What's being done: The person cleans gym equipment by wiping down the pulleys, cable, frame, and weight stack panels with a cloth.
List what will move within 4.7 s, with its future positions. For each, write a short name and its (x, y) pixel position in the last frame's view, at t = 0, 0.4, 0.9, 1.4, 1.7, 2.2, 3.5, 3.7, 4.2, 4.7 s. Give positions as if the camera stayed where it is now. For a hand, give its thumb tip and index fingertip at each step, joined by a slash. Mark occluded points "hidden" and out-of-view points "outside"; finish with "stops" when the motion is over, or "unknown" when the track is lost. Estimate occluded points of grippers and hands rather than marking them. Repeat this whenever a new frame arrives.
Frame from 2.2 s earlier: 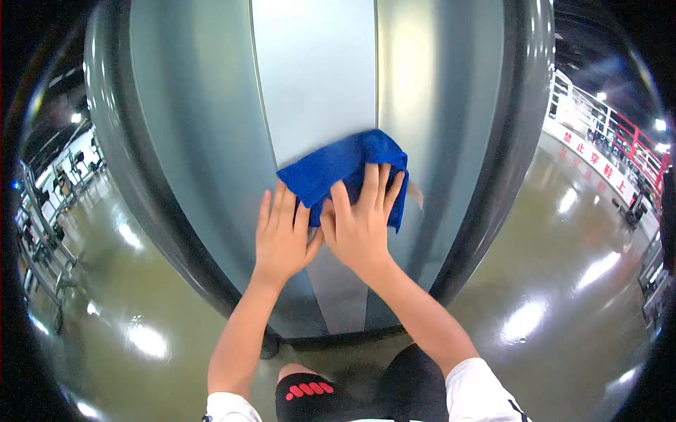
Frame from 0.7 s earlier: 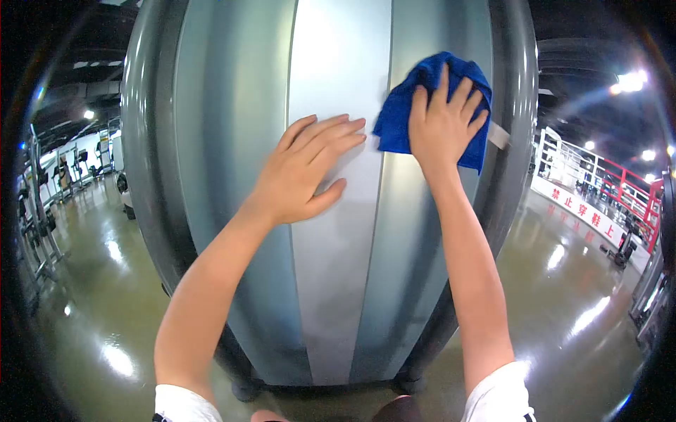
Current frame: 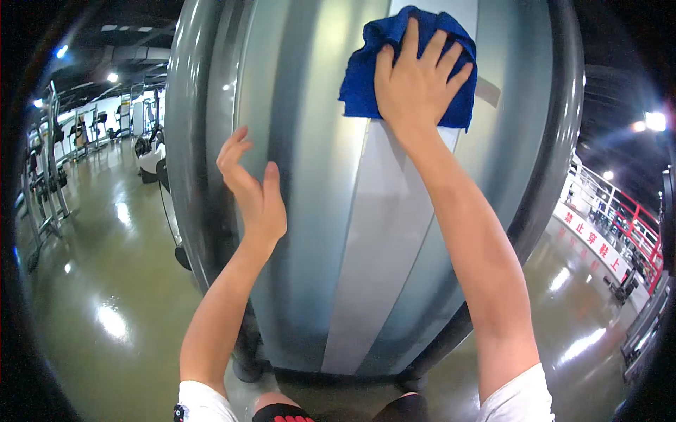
blue cleaning cloth: (410, 69) (266, 123) (319, 239) (380, 132) (380, 146) (425, 121) (504, 163) (488, 198) (430, 296) (423, 254)
left hand: (275, 164)/(253, 140) (235, 180)/(210, 159) (267, 201)/(258, 176) (336, 193)/(331, 148) (393, 185)/(382, 134) (424, 126)/(409, 77) (510, 167)/(513, 123) (486, 211)/(495, 171) (419, 310)/(428, 284) (411, 276)/(416, 235)
right hand: (383, 50)/(406, 22) (236, 138)/(235, 99) (301, 254)/(285, 231) (352, 133)/(365, 95) (357, 161)/(349, 128) (434, 113)/(437, 76) (510, 154)/(526, 125) (490, 197)/(508, 169) (423, 302)/(434, 281) (421, 266)/(440, 235)

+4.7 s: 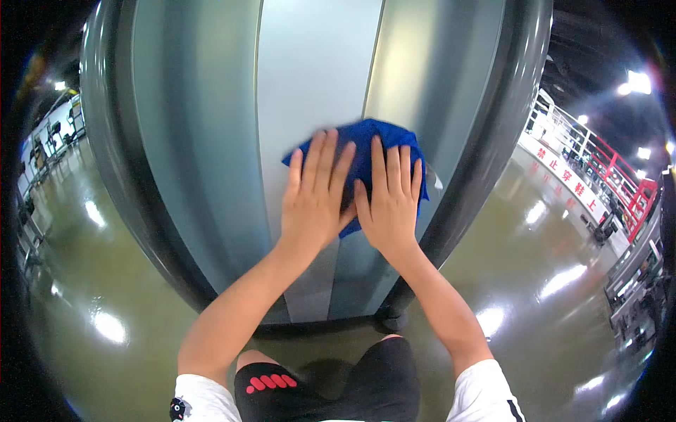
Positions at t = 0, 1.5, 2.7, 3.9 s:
blue cleaning cloth: (361, 169) (258, 168) (214, 179) (311, 316)
left hand: (353, 198)/(347, 145) (263, 186)/(224, 146) (192, 268)/(169, 250) (292, 343)/(296, 345)
right hand: (361, 185)/(379, 144) (264, 176)/(260, 136) (218, 184)/(213, 141) (321, 321)/(302, 316)

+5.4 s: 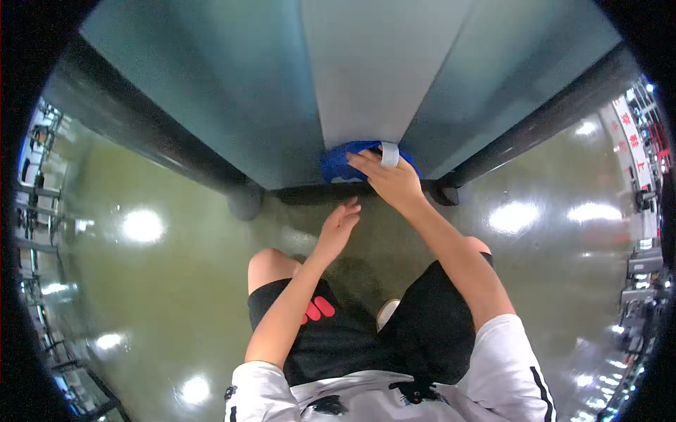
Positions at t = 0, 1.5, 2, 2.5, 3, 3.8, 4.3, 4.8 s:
blue cleaning cloth: (364, 161) (503, 85) (452, 142) (445, 137) (480, 139) (413, 155) outside (418, 58)
left hand: (356, 214)/(357, 204) (475, 85)/(484, 79) (455, 77)/(474, 79) (447, 79)/(466, 85) (440, 89)/(459, 92) (447, 93)/(466, 97) unknown
right hand: (371, 173)/(355, 158) (483, 78)/(528, 64) (440, 130)/(479, 137) (431, 139)/(445, 115) (453, 124)/(500, 126) (430, 146)/(434, 152) unknown

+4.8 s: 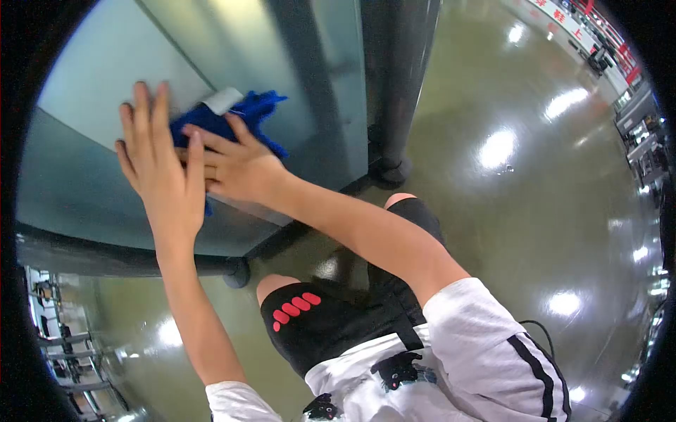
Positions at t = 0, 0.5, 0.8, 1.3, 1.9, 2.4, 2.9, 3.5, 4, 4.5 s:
blue cleaning cloth: (224, 132) (321, 130) (311, 39) hidden (173, 174) hidden hidden (231, 115) (118, 114) (161, 160)
left hand: (189, 131)/(162, 87) (167, 154)/(141, 107) (165, 139)/(141, 98) (215, 152)/(201, 116) (244, 197)/(245, 173) (64, 163)/(43, 155) (95, 154)/(54, 146) (104, 155)/(64, 150) (74, 193)/(56, 167) (88, 175)/(74, 152)
right hand: (204, 185)/(178, 170) (308, 152)/(296, 127) (305, 71)/(278, 17) unknown

